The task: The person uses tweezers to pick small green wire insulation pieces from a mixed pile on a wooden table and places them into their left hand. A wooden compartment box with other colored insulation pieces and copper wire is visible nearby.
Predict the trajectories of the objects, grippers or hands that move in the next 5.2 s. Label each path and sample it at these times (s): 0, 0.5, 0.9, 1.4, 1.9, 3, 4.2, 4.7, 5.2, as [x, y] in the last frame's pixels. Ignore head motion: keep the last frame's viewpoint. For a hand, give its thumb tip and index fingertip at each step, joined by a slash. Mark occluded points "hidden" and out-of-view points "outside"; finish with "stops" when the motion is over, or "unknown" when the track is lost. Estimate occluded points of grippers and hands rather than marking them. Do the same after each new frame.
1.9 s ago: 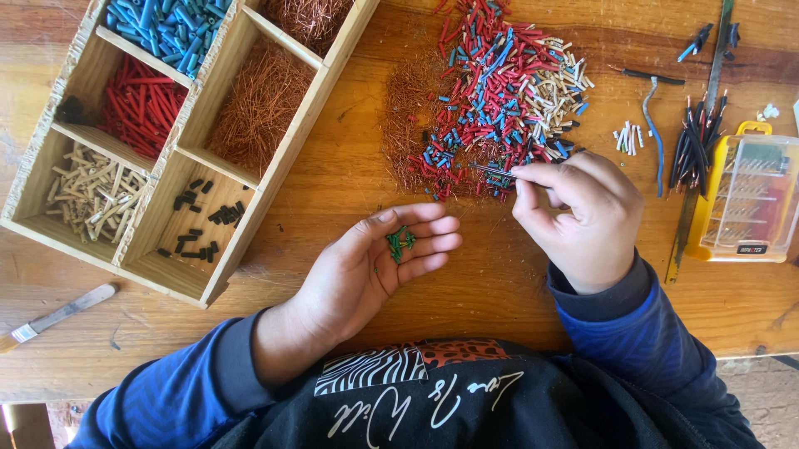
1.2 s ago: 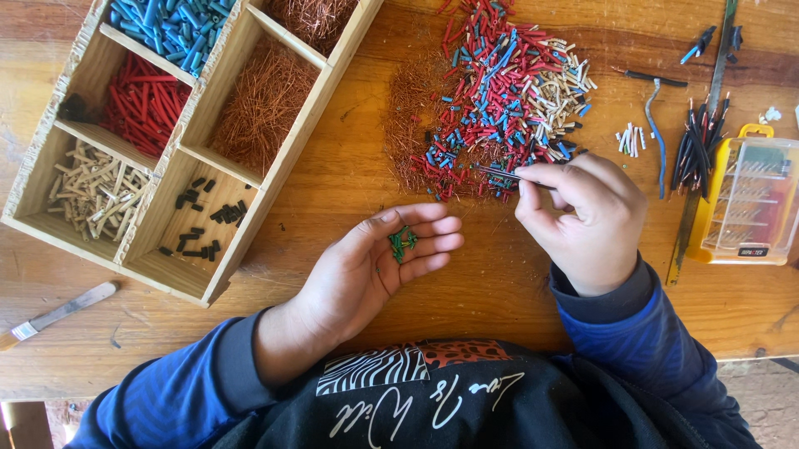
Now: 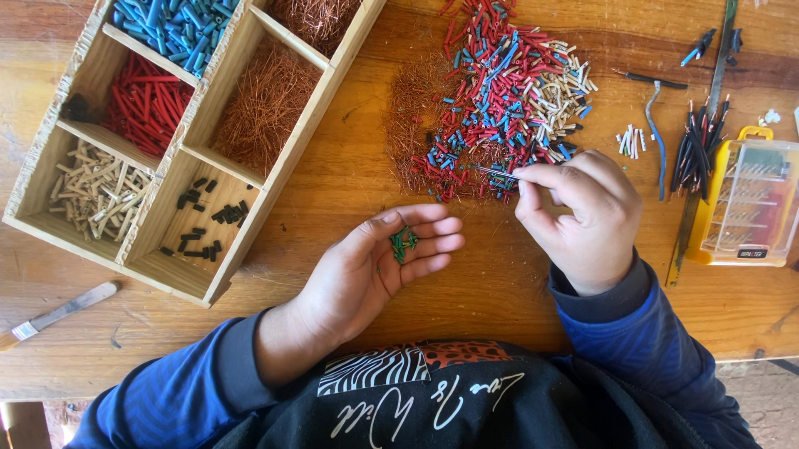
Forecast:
metal tweezers: [504, 173] [505, 173] [504, 172] [472, 236] [493, 160] [500, 170] [525, 185] [502, 188] [499, 176]
right hand: [530, 175]/[520, 172] [531, 173]/[523, 171] [531, 174]/[521, 172] [495, 233]/[487, 227] [529, 163]/[508, 159] [531, 173]/[516, 169] [563, 180]/[550, 178] [533, 182]/[525, 181] [524, 171]/[515, 170]

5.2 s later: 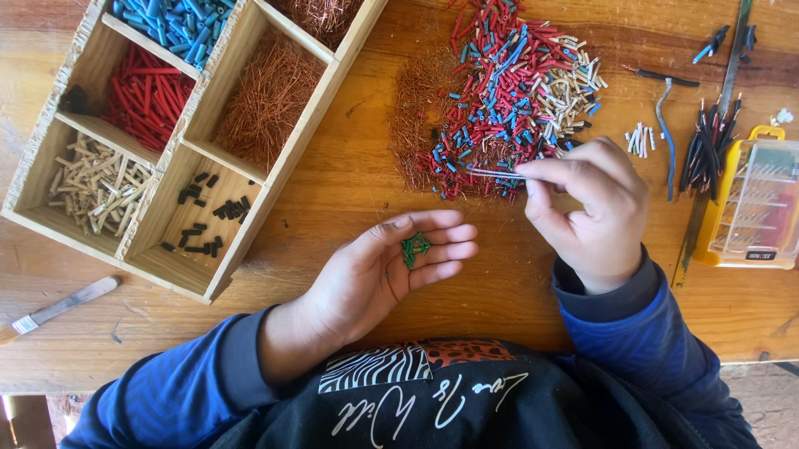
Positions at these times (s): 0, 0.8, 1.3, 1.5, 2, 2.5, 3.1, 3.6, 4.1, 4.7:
metal tweezers: [506, 175] [508, 177] [523, 201] [564, 166] [621, 158] [580, 164] [552, 172] [532, 177] [569, 173] [504, 232]
bunch of green insulation pieces: [415, 248] [416, 251] [409, 238] [410, 238] [410, 215] [424, 191] [405, 188] [409, 191] [416, 198] [443, 221]
left hand: [405, 222]/[458, 218] [412, 224]/[462, 223] [397, 212]/[452, 202] [398, 215]/[449, 206] [399, 187]/[446, 175] [405, 168]/[457, 142] [383, 169]/[433, 137] [381, 168]/[437, 142] [391, 174]/[446, 150] [431, 195]/[482, 181]
right hand: [531, 170]/[522, 169] [534, 171]/[525, 170] [549, 192]/[545, 192] [589, 164]/[591, 162] [609, 169]/[612, 139] [600, 163]/[599, 151] [574, 170]/[565, 164] [552, 176]/[547, 173] [595, 172]/[586, 167] [520, 230]/[508, 223]

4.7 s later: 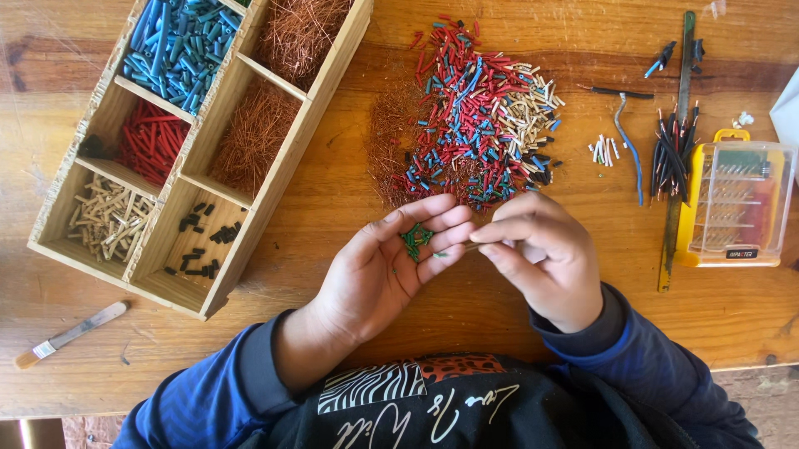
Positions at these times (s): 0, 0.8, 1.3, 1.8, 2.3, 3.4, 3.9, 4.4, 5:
metal tweezers: [472, 246] [498, 189] [508, 201] [499, 188] [490, 190] [511, 196] [495, 192] [481, 188] [488, 193]
bunch of green insulation pieces: [416, 238] [400, 232] stops
left hand: [401, 215]/[451, 200] [382, 210]/[430, 192] [391, 214]/[442, 201] [387, 214]/[433, 198] [385, 212]/[430, 196] [388, 214]/[435, 200] stops
right hand: [487, 242]/[476, 237] [514, 188]/[511, 183] [525, 201]/[520, 195] [521, 184]/[513, 181] [505, 187]/[499, 182] [530, 190]/[523, 188] [515, 189]/[506, 182] [504, 187]/[495, 178] [506, 189]/[500, 186]

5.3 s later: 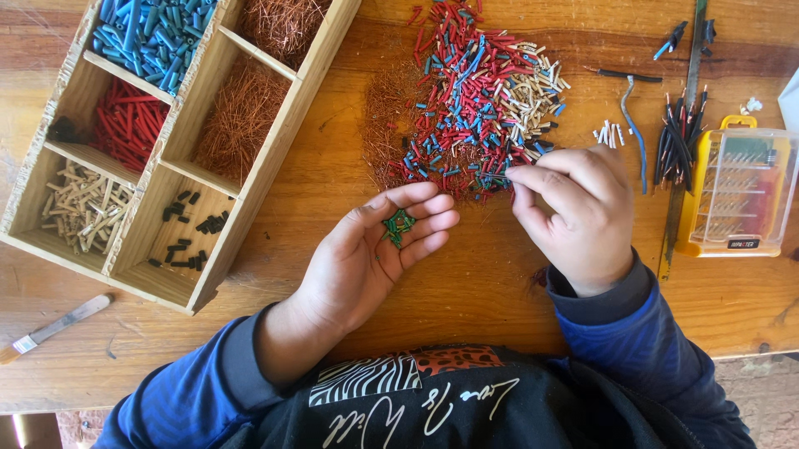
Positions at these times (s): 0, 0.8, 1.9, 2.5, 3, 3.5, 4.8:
metal tweezers: [501, 177] [503, 186] [499, 164] [476, 191] [477, 188] [475, 192] [459, 209]
right hand: [524, 172]/[511, 173] [525, 188]/[514, 189] [521, 161]/[520, 159] [497, 185]/[493, 183] [499, 187]/[495, 183] [495, 189]/[491, 186] [482, 206]/[478, 200]

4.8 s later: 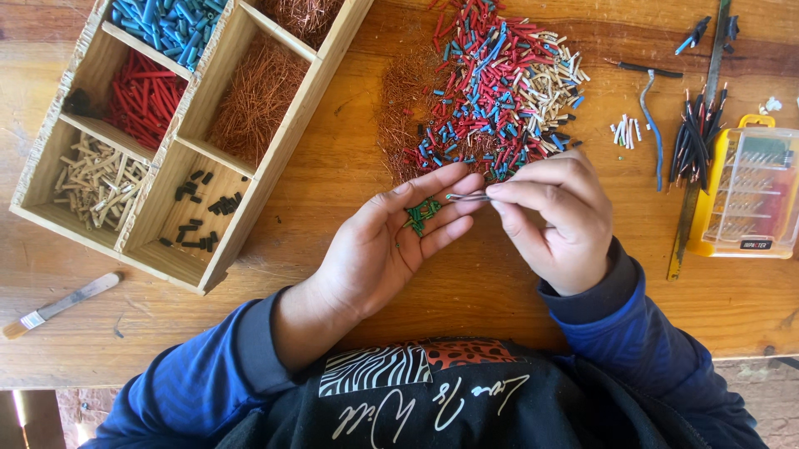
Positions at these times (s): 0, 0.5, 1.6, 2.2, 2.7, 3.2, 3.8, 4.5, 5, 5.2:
metal tweezers: [476, 197] [503, 195] [555, 184] [537, 187] [523, 180] [500, 202] [517, 172] [492, 211] [577, 171] [604, 171]
left hand: [409, 189]/[461, 169] [409, 190]/[461, 172] [402, 188]/[451, 182] [409, 194]/[458, 183] [409, 195]/[459, 187] [414, 195]/[464, 181] [407, 189]/[455, 178] [415, 200]/[467, 184] [413, 195]/[462, 186] [409, 195]/[456, 183]
right hand: [499, 194]/[496, 188] [530, 187]/[511, 184] [580, 178]/[577, 174] [558, 175]/[556, 176] [548, 169]/[537, 174] [519, 197]/[513, 190] [535, 171]/[530, 168] [512, 202]/[508, 196] [563, 163]/[563, 159] [596, 167]/[583, 161]

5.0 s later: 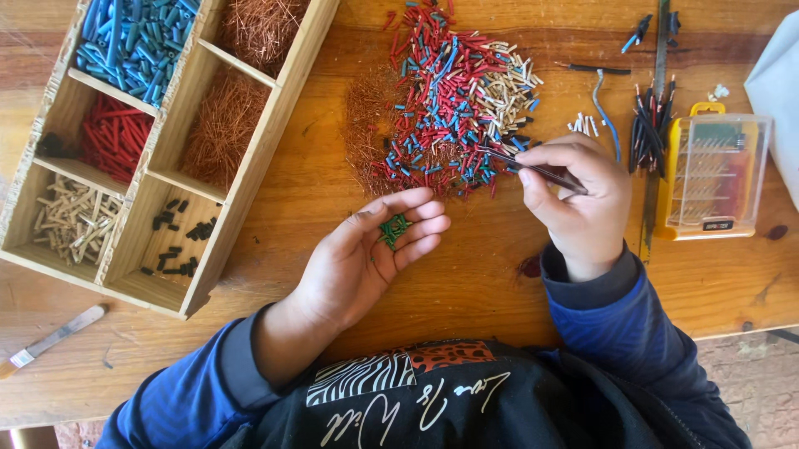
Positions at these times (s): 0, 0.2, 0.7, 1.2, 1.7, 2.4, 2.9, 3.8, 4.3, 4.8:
metal tweezers: [534, 171] [557, 169] [512, 186] [518, 183] [504, 212] [508, 183] [507, 182] [503, 227] [522, 176] [511, 176]
bunch of green insulation pieces: [393, 228] [390, 228] [386, 222] [387, 225] [403, 225] [394, 229] [396, 230] [408, 238] stops
left hand: [381, 207]/[429, 194] [377, 208]/[423, 192] [370, 205]/[413, 188] [371, 211]/[416, 192] [391, 201]/[440, 188] [379, 204]/[428, 196] [381, 208]/[430, 200] [396, 223]/[446, 210] stops
right hand: [521, 165]/[520, 161] [549, 167]/[538, 161] [491, 184]/[495, 182] [497, 180]/[502, 179] [492, 212]/[493, 207] [493, 179]/[495, 179] [493, 177]/[495, 175] [493, 236]/[500, 228] [501, 173]/[505, 172] [492, 172]/[496, 171]

